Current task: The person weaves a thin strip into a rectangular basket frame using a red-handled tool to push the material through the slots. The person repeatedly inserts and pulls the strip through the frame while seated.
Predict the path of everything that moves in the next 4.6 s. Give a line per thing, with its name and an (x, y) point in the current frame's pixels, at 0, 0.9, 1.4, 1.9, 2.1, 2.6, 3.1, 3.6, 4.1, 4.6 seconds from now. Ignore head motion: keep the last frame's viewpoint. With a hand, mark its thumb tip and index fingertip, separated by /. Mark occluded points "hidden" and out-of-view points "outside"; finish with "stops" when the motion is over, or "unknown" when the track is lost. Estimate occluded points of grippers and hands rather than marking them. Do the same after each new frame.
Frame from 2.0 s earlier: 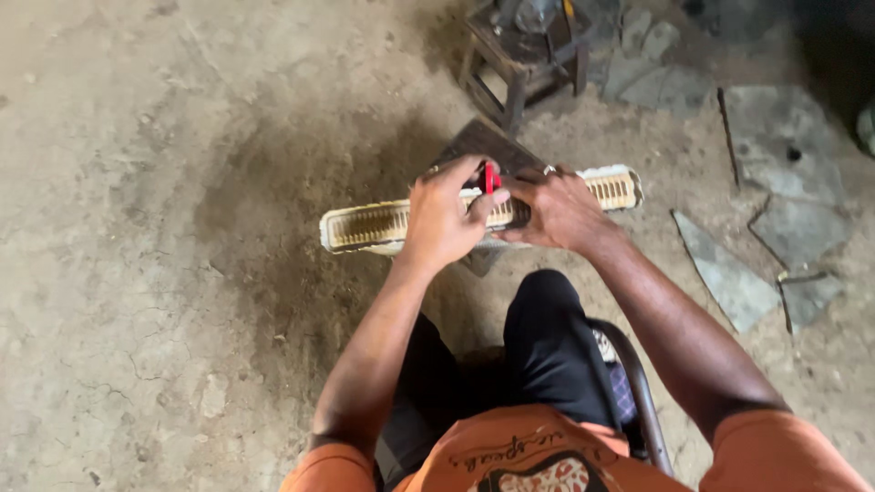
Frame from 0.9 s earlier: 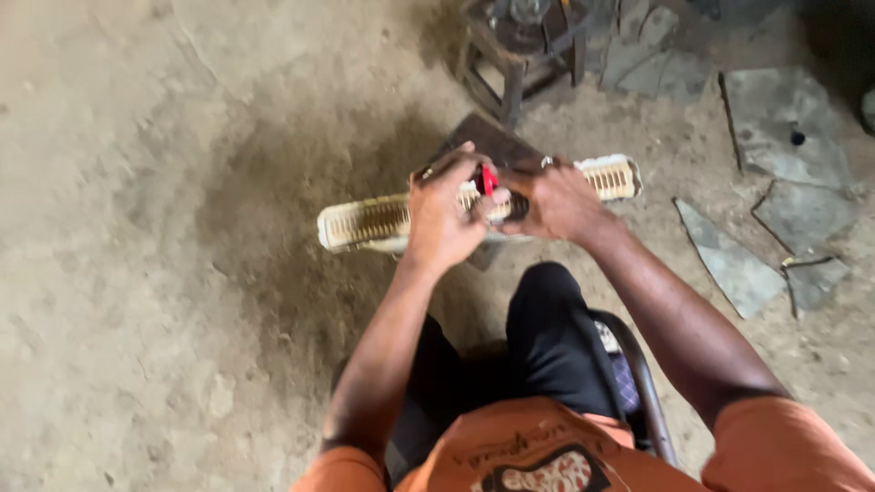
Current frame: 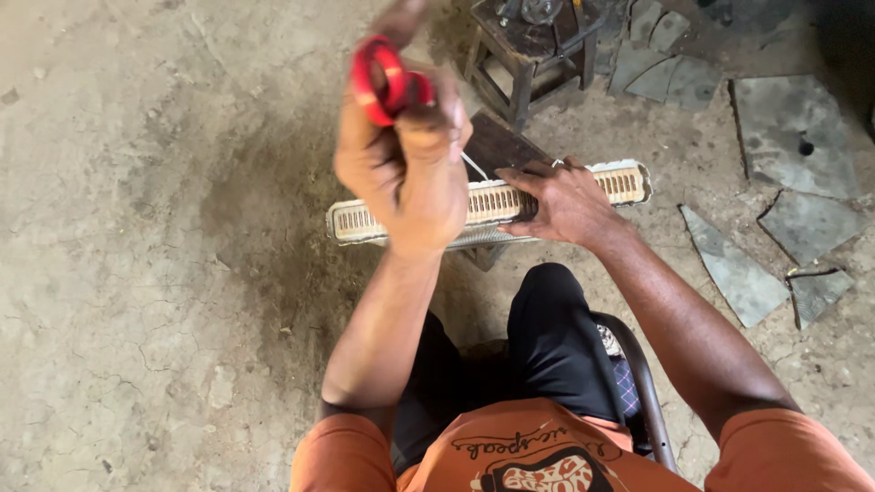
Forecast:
thin metal dipstick with red ring handle: (407, 96) (413, 111) (416, 110) (420, 107) stops
left hand: (428, 127)/(417, 44) (425, 146)/(416, 78) (428, 147)/(424, 74) (433, 141)/(429, 73) (440, 143)/(428, 59) (438, 142)/(433, 64) (436, 139)/(425, 58) (444, 142)/(434, 60) stops

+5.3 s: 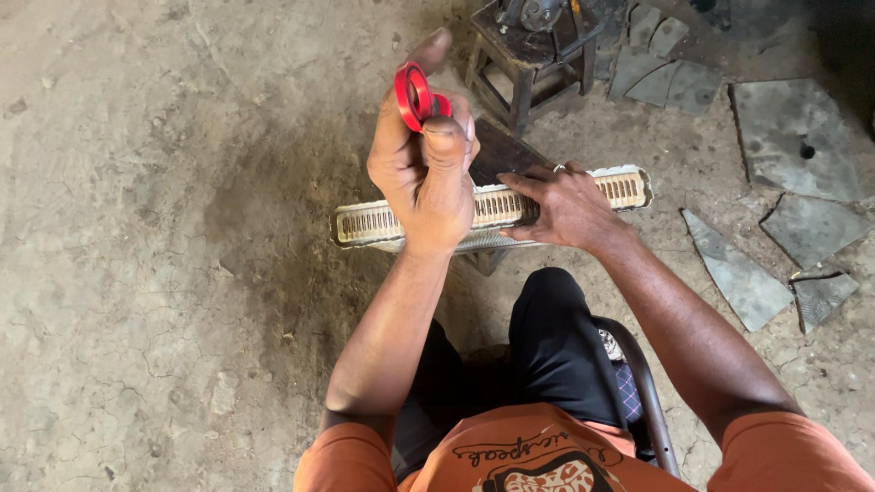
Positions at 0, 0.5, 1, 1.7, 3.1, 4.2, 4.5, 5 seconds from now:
thin metal dipstick with red ring handle: (432, 108) (505, 174) (486, 203) hidden (503, 173) stops
left hand: (446, 136)/(438, 56) (526, 187)/(514, 168) (503, 236)/(490, 179) (496, 247)/(465, 193) (494, 242)/(469, 176) (499, 242)/(474, 181) (498, 244)/(470, 192) (499, 244)/(473, 184)
right hand: (506, 242)/(500, 175) (510, 240)/(511, 192) (515, 242)/(507, 182) (462, 184)/(461, 187) (497, 136)/(481, 138) (484, 152)/(472, 161) (482, 178)/(471, 182) (471, 168)/(462, 176)

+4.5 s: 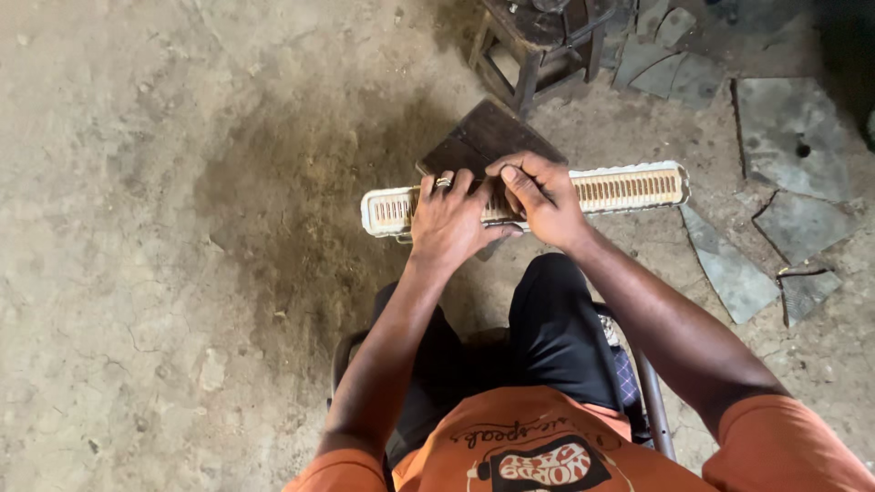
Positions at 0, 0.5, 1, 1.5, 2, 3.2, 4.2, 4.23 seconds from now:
thin metal dipstick with red ring handle: (532, 170) (536, 167) (540, 164) (540, 172) (539, 180) (647, 93) (666, 79) (666, 79)
right hand: (507, 167)/(494, 170) (501, 156)/(488, 163) (538, 121)/(519, 123) (503, 172)/(491, 172) (538, 152)/(519, 158) (682, 63)/outside (721, 25)/outside (721, 22)/outside

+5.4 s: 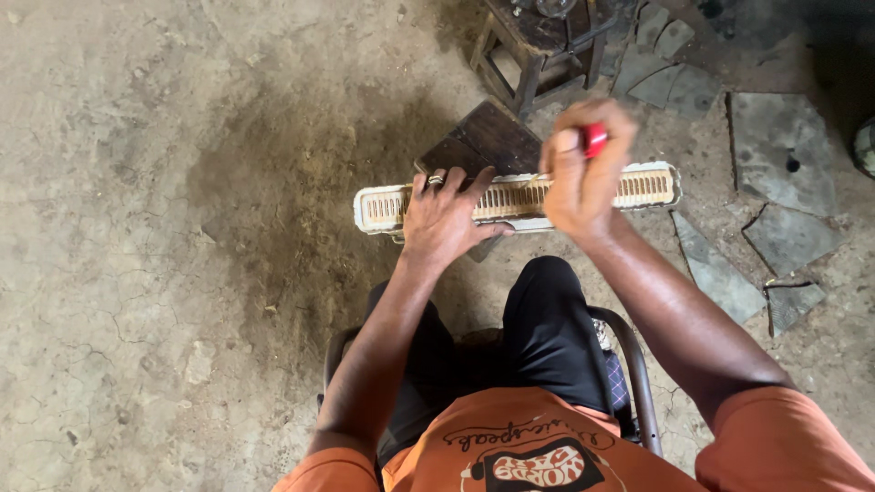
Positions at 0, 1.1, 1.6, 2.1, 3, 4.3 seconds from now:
thin metal dipstick with red ring handle: (588, 142) (504, 170) (517, 168) (504, 163) (511, 178) (538, 167)
left hand: (510, 238)/(488, 170) (520, 183)/(513, 135) (528, 187)/(531, 150) (519, 176)/(513, 128) (521, 184)/(525, 142) (544, 183)/(547, 136)
right hand: (563, 135)/(571, 118) (520, 222)/(521, 161) (525, 220)/(521, 161) (527, 225)/(522, 165) stops

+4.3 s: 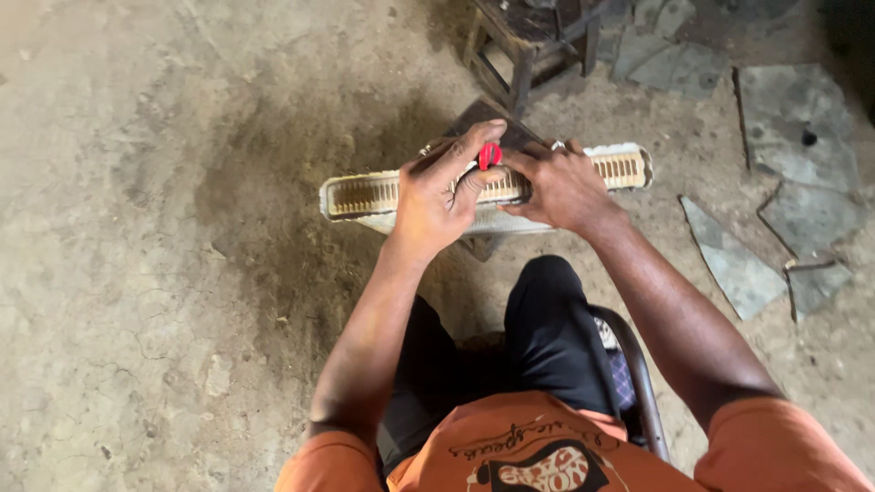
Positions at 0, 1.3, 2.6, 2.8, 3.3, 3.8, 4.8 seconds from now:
thin metal dipstick with red ring handle: (489, 156) (479, 180) (478, 175) (467, 150) (478, 176) (484, 151) (481, 159)
left hand: (500, 171)/(493, 123) (485, 189)/(483, 155) (488, 184)/(482, 148) (481, 170)/(462, 127) (484, 186)/(481, 154) (497, 169)/(487, 115) (487, 171)/(484, 131)

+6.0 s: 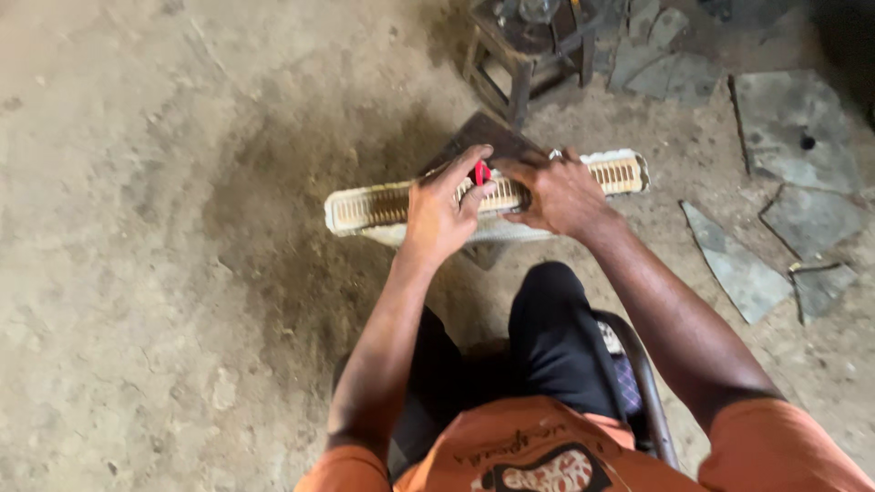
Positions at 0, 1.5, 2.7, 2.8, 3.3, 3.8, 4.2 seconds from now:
thin metal dipstick with red ring handle: (481, 174) (314, 147) (353, 145) (356, 146) (363, 141) (428, 145) (458, 154)
left hand: (490, 188)/(486, 152) (340, 156)/(337, 118) (374, 160)/(371, 139) (376, 162)/(375, 139) (383, 158)/(376, 128) (460, 156)/(452, 144) (482, 169)/(468, 150)

